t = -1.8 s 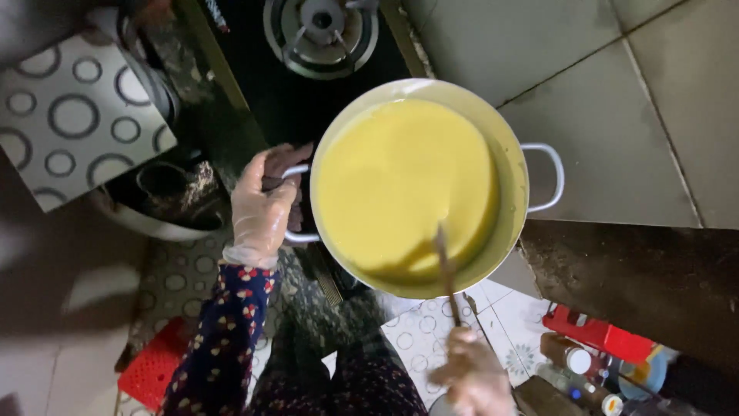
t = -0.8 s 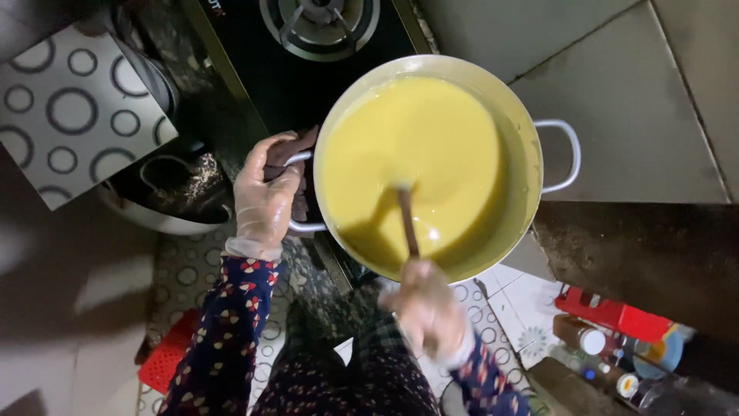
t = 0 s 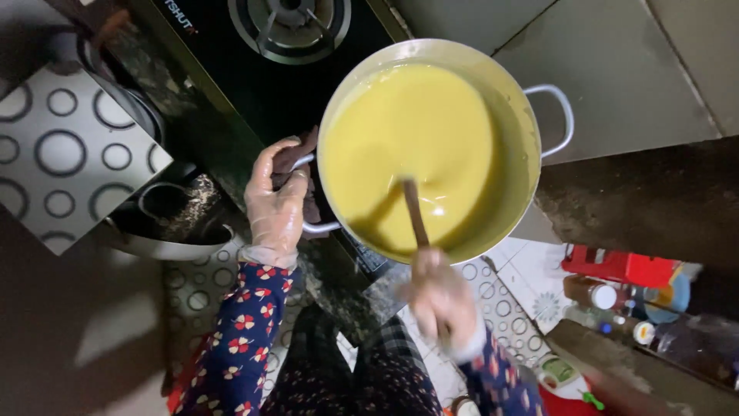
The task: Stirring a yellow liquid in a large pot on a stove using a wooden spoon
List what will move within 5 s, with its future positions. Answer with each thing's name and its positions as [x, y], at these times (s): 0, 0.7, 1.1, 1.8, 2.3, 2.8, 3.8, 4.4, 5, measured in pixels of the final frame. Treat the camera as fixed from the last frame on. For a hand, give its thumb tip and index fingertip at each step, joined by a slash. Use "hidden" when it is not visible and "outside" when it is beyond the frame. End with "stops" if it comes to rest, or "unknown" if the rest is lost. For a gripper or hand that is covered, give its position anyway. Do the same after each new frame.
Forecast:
wooden spoon: [418, 226] [474, 250] [493, 220] [427, 215] [436, 208] [418, 216] [432, 201] [520, 244] [556, 189]
dark brown cloth: [299, 168] [298, 169] [301, 168] [295, 165] [300, 162] [302, 165] [308, 175] stops
left hand: [302, 171]/[296, 145] [302, 172]/[298, 147] [305, 168]/[297, 142] [301, 171]/[302, 157] [305, 174]/[305, 146] [308, 173]/[311, 150] [299, 178]/[313, 167] stops
right hand: [405, 313]/[423, 331] [504, 391]/[497, 371] [475, 317]/[445, 303] [434, 307]/[441, 303] [462, 280]/[477, 307] [434, 278]/[408, 283] [477, 248]/[449, 231] [582, 257]/[548, 254] [623, 228]/[604, 196]

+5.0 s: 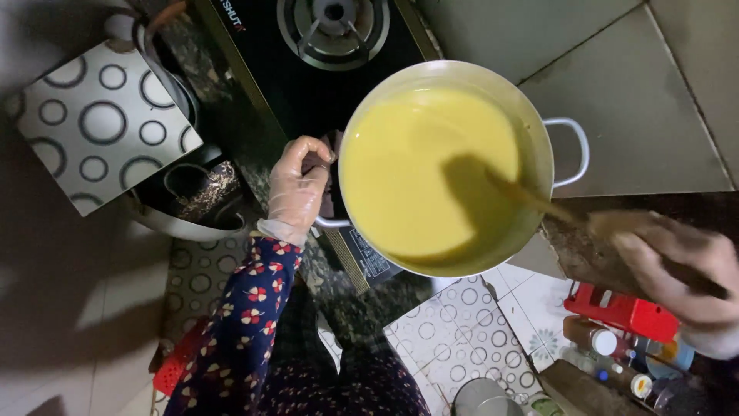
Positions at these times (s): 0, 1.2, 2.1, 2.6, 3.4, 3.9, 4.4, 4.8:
wooden spoon: [560, 213] [483, 225] [451, 255] [451, 215] [508, 236] [483, 228] [463, 221] [433, 247]
dark brown cloth: [326, 173] [325, 167] [322, 169] [322, 169] [325, 170] [321, 178] [340, 247] [323, 281]
left hand: [317, 171]/[327, 161] [316, 170]/[325, 160] [316, 170]/[325, 159] [317, 171]/[325, 159] [318, 169]/[326, 157] [306, 162]/[312, 160] [350, 273]/[348, 258] [355, 319]/[343, 289]
right hand: [620, 258]/[605, 224] [501, 301]/[499, 275] [483, 306]/[471, 281] [491, 266]/[471, 243] [534, 312]/[524, 276] [497, 293]/[491, 272] [474, 274]/[470, 253] [460, 304]/[450, 282]

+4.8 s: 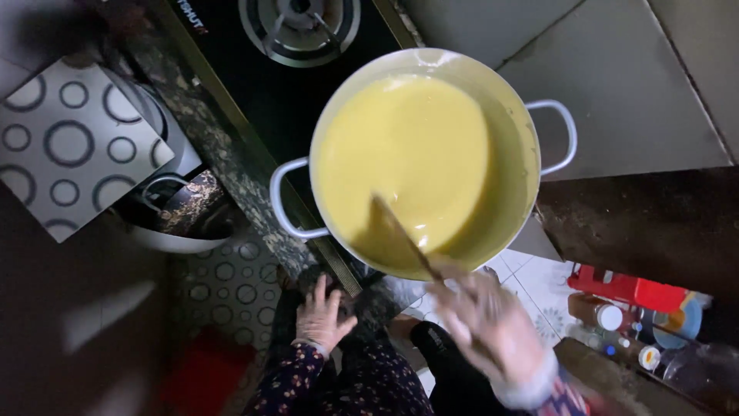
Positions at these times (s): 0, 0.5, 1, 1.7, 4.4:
wooden spoon: [416, 250] [432, 269] [443, 269] [472, 227] [472, 208]
dark brown cloth: [316, 284] [336, 300] [278, 175] [288, 164] [288, 167]
left hand: [352, 320]/[337, 292] [322, 309]/[325, 295] [272, 183]/[264, 166] [289, 186]/[269, 147] [290, 183]/[276, 151]
right hand: [448, 308]/[435, 286] [469, 333]/[457, 308] [482, 347]/[471, 303] [485, 322]/[500, 338] [467, 278]/[486, 277]

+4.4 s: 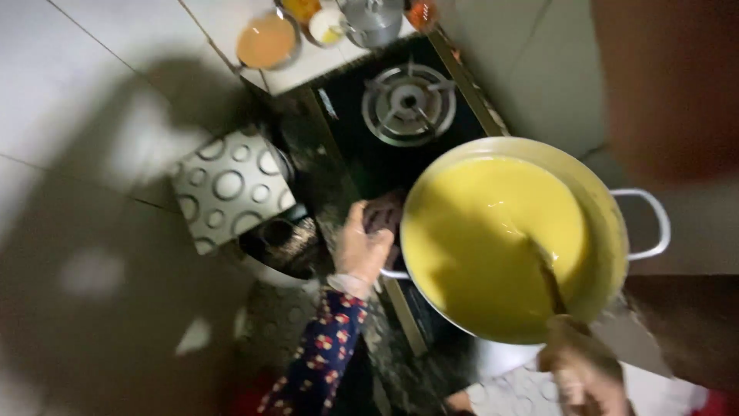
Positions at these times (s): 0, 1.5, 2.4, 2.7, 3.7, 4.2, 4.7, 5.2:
wooden spoon: [552, 287] [552, 312] [565, 274] [496, 281] [489, 276] [505, 266] [514, 265] [521, 276]
left hand: [384, 232]/[377, 206] [381, 227]/[367, 201] [381, 225]/[357, 202] [381, 224]/[346, 207] [386, 222]/[355, 208] [391, 225]/[364, 208] [381, 224]/[352, 208] [382, 224]/[351, 207]
right hand: [543, 361]/[564, 364] [566, 406]/outside [608, 365]/[612, 396] [515, 383]/[528, 393] [488, 374]/[489, 375] [516, 364]/[486, 354] [516, 344]/[501, 354] [514, 348]/[510, 376]

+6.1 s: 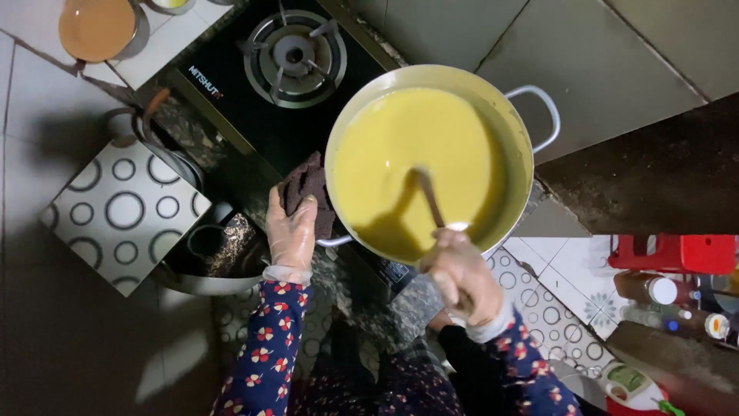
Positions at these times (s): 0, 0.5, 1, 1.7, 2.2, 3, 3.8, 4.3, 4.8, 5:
wooden spoon: [435, 210] [440, 206] [435, 197] [482, 182] [397, 225] [435, 198] [410, 207] [427, 187] [454, 202] [412, 245]
left hand: [318, 193]/[286, 182] [315, 194]/[292, 181] [326, 183]/[297, 171] [311, 197]/[293, 182] [313, 193]/[301, 177] [312, 199]/[283, 188] [311, 200]/[294, 175] stops
right hand: [450, 283]/[434, 287] [448, 279]/[430, 283] [444, 265]/[429, 270] [501, 217]/[476, 221] [481, 296]/[424, 270] [435, 259]/[431, 270] [412, 287]/[423, 294] [440, 260]/[431, 272] [451, 266]/[435, 276] [415, 324]/[412, 326]

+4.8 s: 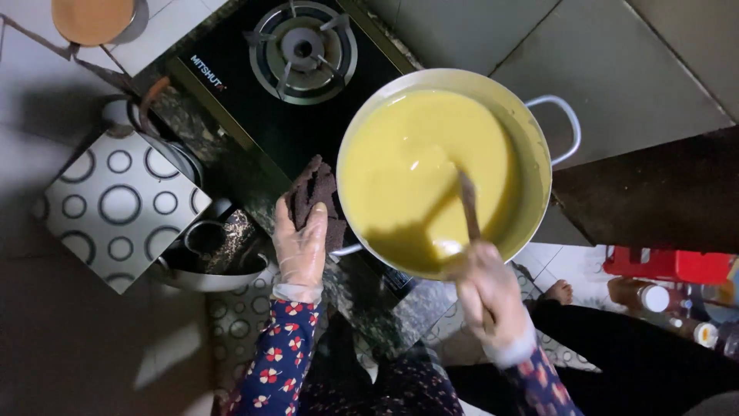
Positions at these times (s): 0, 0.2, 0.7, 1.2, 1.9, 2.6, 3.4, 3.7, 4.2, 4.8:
wooden spoon: [471, 217] [428, 263] [421, 234] [433, 227] [500, 233] [449, 252] [503, 247] [428, 218] [428, 243] [451, 210]
dark brown cloth: [315, 195] [316, 196] [319, 195] [317, 198] [399, 314] [416, 333] [406, 323] [391, 317] [332, 300] [319, 224]
left hand: [319, 206]/[301, 185] [320, 204]/[304, 185] [320, 207]/[305, 185] [317, 211]/[301, 192] [401, 336]/[382, 317] [456, 371]/[460, 393] [385, 351]/[392, 334] [396, 338]/[403, 320] [326, 315]/[311, 292] [313, 218]/[309, 201]
right hand: [467, 284]/[448, 293] [431, 348]/[426, 347] [412, 320]/[432, 332] [437, 329]/[426, 307] [501, 333]/[521, 345] [475, 326]/[469, 340] [523, 323]/[519, 347] [454, 325]/[455, 312] [432, 314]/[427, 328] [444, 283]/[446, 293]

